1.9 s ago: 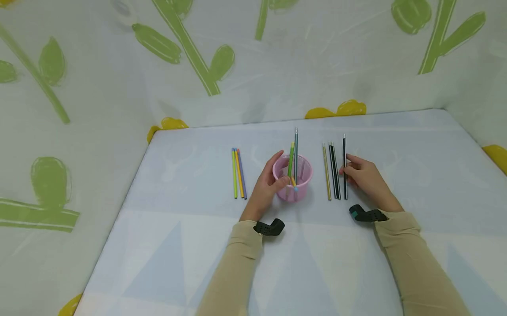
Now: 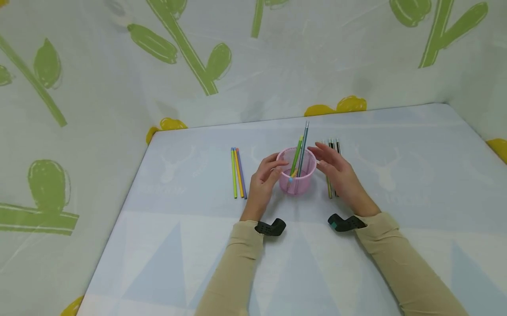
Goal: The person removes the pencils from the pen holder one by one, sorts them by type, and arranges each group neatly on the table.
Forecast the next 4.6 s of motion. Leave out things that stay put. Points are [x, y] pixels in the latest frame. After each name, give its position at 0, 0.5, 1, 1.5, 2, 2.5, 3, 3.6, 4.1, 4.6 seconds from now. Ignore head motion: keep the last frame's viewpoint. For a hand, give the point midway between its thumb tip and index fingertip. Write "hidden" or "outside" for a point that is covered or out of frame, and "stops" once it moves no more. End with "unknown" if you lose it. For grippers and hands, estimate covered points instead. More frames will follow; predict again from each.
yellow pencil with blue cap: [294, 175] [294, 175] [303, 181] [278, 160] [243, 154] [248, 163] [249, 171] stops
lime pencil with blue cap: [234, 173] [234, 173] [234, 173] [234, 173] [234, 173] [234, 173] [233, 160] [237, 176] stops
left hand: [283, 166] [293, 170] [302, 180] [276, 157] [235, 144] [248, 160] [249, 167] [253, 164] [270, 158] [286, 161]
right hand: [317, 153] [303, 165] [301, 169] stops

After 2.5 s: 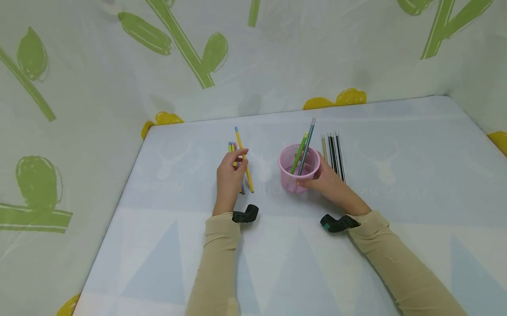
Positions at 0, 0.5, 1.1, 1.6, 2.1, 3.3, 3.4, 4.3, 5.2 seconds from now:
yellow pencil with blue cap: [245, 160] [246, 168] [249, 172] stops
teal pencil: [307, 147] [307, 147] [307, 147] [307, 147] [307, 147] [318, 157] [321, 157] [354, 154] [354, 162]
lime pencil with blue cap: [230, 149] [230, 156] [232, 175] stops
left hand: [246, 156] [247, 163] [250, 159] [268, 154] [284, 156] [291, 164] stops
right hand: [299, 166] [299, 166] [299, 165] [299, 166] [298, 167] [310, 156] [314, 154] [356, 142] [351, 151]

